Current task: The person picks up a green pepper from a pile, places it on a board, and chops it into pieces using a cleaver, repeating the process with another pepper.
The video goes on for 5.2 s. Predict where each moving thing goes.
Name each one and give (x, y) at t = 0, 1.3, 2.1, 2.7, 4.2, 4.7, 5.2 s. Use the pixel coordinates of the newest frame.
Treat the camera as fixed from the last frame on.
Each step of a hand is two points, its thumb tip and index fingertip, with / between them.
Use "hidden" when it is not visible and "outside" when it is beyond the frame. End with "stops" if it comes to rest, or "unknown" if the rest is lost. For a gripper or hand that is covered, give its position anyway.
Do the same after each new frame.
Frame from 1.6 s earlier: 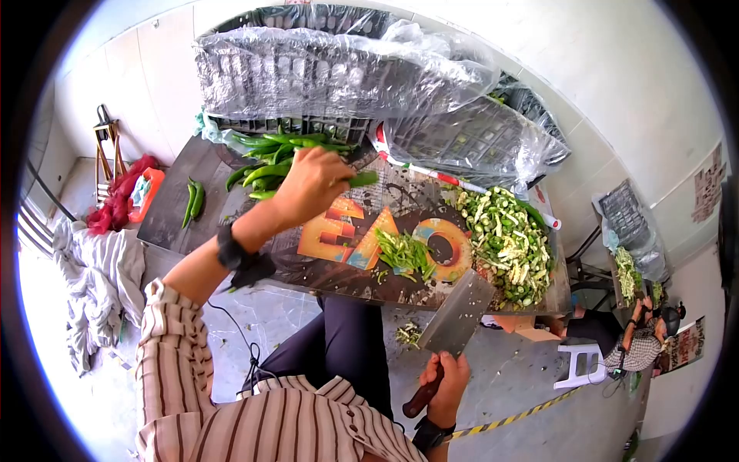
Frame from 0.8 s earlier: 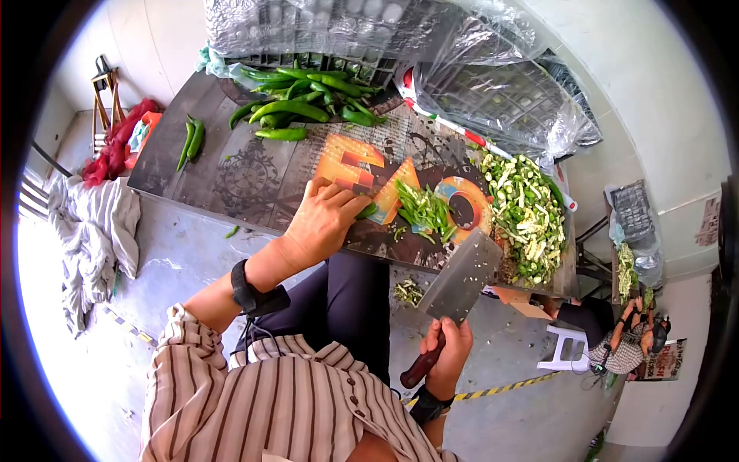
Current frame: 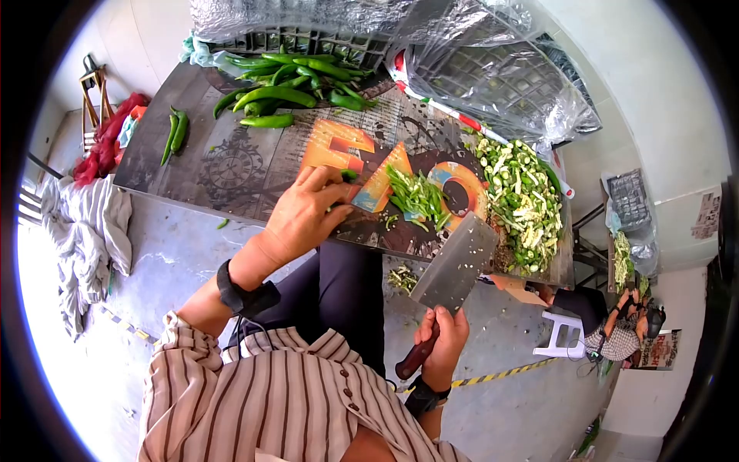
cleaver with dark red handle: (453, 269) (397, 235) (425, 177) (395, 173) (487, 175) (488, 195) (484, 202)
curved green pepper: (335, 179) (339, 195) (330, 200) (331, 198) (344, 177) (346, 180) (344, 193)
left hand: (343, 213)/(346, 194) (334, 206)/(344, 185) (381, 210)/(393, 196) (383, 216)/(393, 204) (359, 204)/(375, 186) (364, 210)/(379, 191) (343, 214)/(358, 190)
right hand: (442, 306)/(439, 310) (402, 281)/(403, 289) (436, 230)/(445, 234) (421, 216)/(431, 215) (487, 219)/(484, 222) (485, 237)/(483, 241) (482, 239)/(480, 244)

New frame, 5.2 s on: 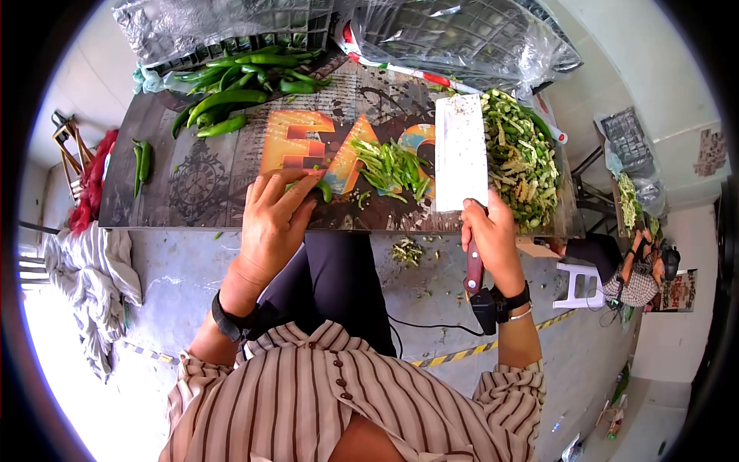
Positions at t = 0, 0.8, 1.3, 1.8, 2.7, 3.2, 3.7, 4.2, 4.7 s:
cleaver with dark red handle: (462, 161) (483, 187) (479, 190) (387, 185) (390, 159) (358, 165) (351, 168) (350, 169) (330, 153)
left hand: (307, 204)/(315, 175) (418, 192)/(426, 183) (409, 193)/(420, 184) (308, 205)/(311, 196) (339, 217)/(347, 204) (346, 218)/(357, 203) (347, 215)/(360, 200) stops
right hand: (466, 201)/(466, 207) (484, 231)/(483, 239) (480, 234)/(479, 243) (403, 233)/(406, 239) (411, 212)/(416, 215) (399, 207)/(411, 207) (395, 207)/(404, 203) (394, 207)/(403, 203) (371, 189)/(381, 185)

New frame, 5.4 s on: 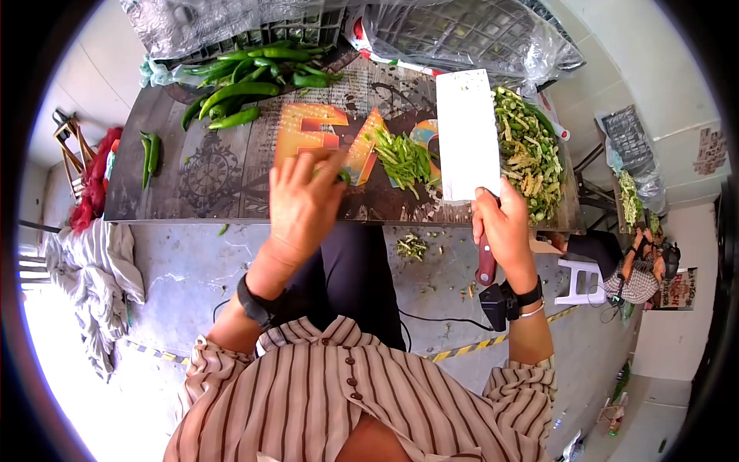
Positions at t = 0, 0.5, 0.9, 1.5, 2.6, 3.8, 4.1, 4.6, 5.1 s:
cleaver with dark red handle: (469, 143) (499, 127) (453, 125) (374, 165) (373, 163) (367, 162) (358, 139) (362, 152) (361, 151)
curved green pepper: (329, 174) (338, 187) stops
left hand: (338, 187)/(343, 155) (334, 198)/(342, 176) (333, 199)/(337, 182) (334, 202)/(339, 191) (340, 202)/(346, 190) stops
right hand: (478, 189)/(476, 195) (497, 185)/(494, 191) (455, 186)/(457, 178) (398, 216)/(402, 214) (391, 217)/(393, 212) (388, 204)/(398, 207) (376, 183)/(389, 184) (385, 200)/(395, 199) (385, 202)/(394, 198)

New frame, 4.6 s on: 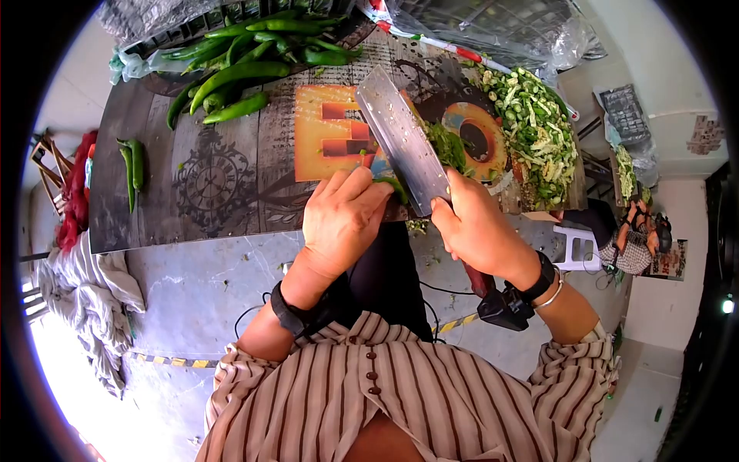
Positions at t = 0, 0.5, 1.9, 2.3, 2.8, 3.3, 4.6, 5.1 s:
cleaver with dark red handle: (404, 147) (404, 145) (390, 153) (376, 154) (370, 155) (369, 154) (357, 163) (442, 96)
curved green pepper: (381, 180) (378, 181) (375, 180) (370, 177) (373, 180) (365, 191) stops
left hand: (380, 198)/(387, 190) (381, 198)/(387, 190) (379, 200)/(384, 191) (378, 202)/(383, 189) (378, 200)/(381, 188) (361, 207)/(360, 195) stops
right hand: (435, 202)/(443, 200) (435, 205)/(443, 199) (428, 204)/(434, 195) (427, 204)/(426, 193) (420, 197)/(422, 187) (420, 194)/(428, 188) (413, 203)/(419, 196) (459, 150)/(454, 145)

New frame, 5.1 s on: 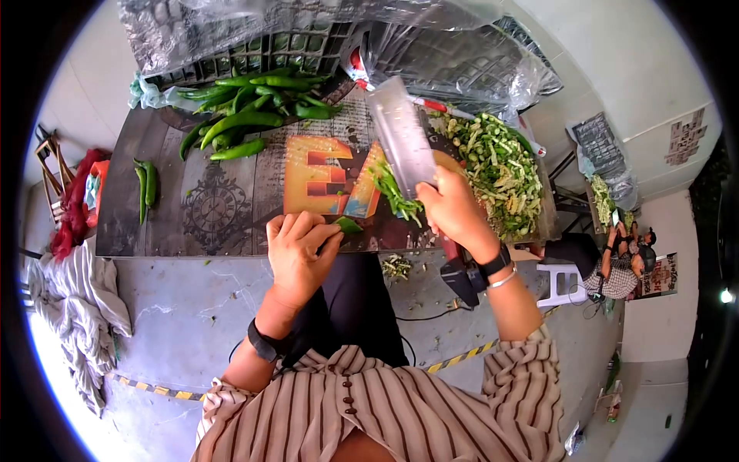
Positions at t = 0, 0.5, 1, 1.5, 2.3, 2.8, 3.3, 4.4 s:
cleaver with dark red handle: (403, 143) (466, 185) (471, 225) (464, 232) (385, 203) (351, 206) (355, 202) (356, 200)
curved green pepper: (339, 228) (343, 226) (355, 221) (350, 225) stops
left hand: (336, 237)/(335, 231) (334, 234)/(334, 229) (344, 227)/(347, 221) (344, 245)/(341, 218) (335, 231)/(337, 223) stops
right hand: (418, 187)/(415, 184) (461, 226)/(459, 227) (461, 261)/(457, 261) (453, 271)/(452, 269) (414, 251)/(420, 249) (401, 242)/(398, 231) (404, 239)/(403, 231) (405, 235)/(405, 226)

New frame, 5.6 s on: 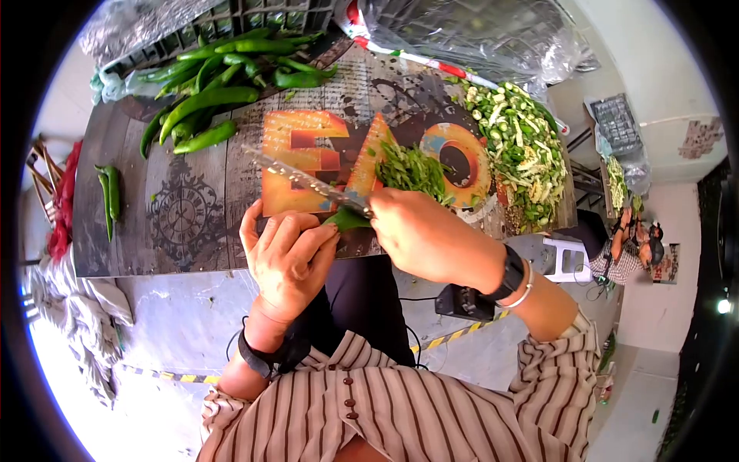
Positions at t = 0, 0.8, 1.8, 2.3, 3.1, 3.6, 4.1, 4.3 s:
cleaver with dark red handle: (312, 185) (334, 198) (323, 194) (332, 154) (311, 204) (314, 183) (307, 209) (302, 206)
curved green pepper: (343, 221) (342, 223) (339, 221) (340, 224) (332, 225) (333, 226) (329, 228) (325, 225)
right hand: (374, 226)/(381, 217) (400, 242)/(406, 237) (391, 232)/(396, 229) (384, 205)/(397, 201) (382, 236)/(389, 233) (378, 227)/(394, 224) (382, 240)/(392, 238) (372, 238)/(382, 237)

